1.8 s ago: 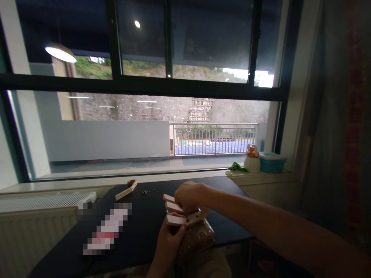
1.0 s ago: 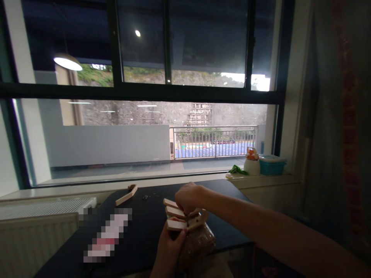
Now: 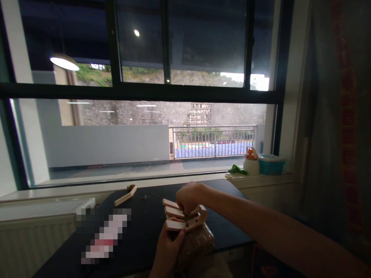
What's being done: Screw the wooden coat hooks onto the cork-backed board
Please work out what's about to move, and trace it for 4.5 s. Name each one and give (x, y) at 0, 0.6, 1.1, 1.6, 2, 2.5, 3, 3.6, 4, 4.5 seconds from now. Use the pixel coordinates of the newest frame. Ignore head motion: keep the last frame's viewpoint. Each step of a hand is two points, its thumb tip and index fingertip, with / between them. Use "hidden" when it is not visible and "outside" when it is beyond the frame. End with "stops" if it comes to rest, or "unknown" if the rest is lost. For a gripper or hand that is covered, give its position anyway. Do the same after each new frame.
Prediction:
right hand: (192, 214)/(184, 212) (193, 216)/(188, 210) (189, 211)/(184, 209) (188, 213)/(188, 207) (191, 210)/(182, 208) (183, 210)/(183, 206) (188, 209)/(183, 209) (184, 210)/(188, 205) (191, 210)/(186, 210) (188, 209)/(190, 205)

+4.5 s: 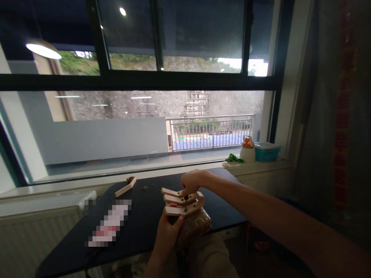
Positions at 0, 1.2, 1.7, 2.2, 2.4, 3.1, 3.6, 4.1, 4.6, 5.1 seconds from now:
black-handled screwdriver: (186, 199) (184, 205) (185, 201) (185, 204) (184, 203) (186, 202) (187, 202) (186, 201) (206, 186) (203, 192)
left hand: (183, 213)/(179, 207) (183, 213)/(176, 205) (183, 213)/(177, 206) (183, 212)/(177, 206) (183, 212)/(177, 205) (184, 211)/(176, 205) (184, 210)/(176, 205) (184, 210)/(176, 205) (185, 218)/(177, 204) (186, 228)/(178, 208)
right hand: (185, 196)/(187, 192) (186, 201)/(181, 201) (186, 198)/(185, 192) (186, 199)/(183, 199) (181, 198)/(180, 195) (189, 198)/(184, 197) (189, 198)/(191, 193) (183, 196)/(183, 195) (213, 186)/(205, 186) (200, 199)/(198, 196)

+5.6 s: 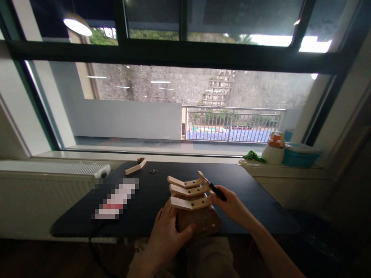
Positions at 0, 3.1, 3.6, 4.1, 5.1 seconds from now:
black-handled screwdriver: (214, 189) hidden hidden hidden (216, 177)
cork-backed board with wooden hooks: (195, 208) (200, 191) (201, 193) (201, 194) (199, 208)
left hand: (191, 225)/(186, 202) (203, 194)/(207, 199) (200, 198)/(205, 200) (204, 198)/(206, 204) (206, 198)/(207, 202)

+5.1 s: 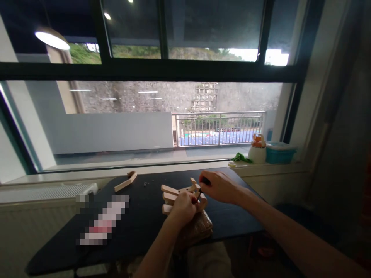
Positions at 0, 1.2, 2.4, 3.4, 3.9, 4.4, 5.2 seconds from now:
black-handled screwdriver: (203, 184) (196, 188) (194, 185) stops
right hand: (202, 183)/(200, 183) (196, 186)/(194, 186) (191, 180)/(196, 183) (196, 185)/(192, 184) (193, 185)/(191, 184) (189, 181)/(194, 182) (191, 183)/(192, 181)

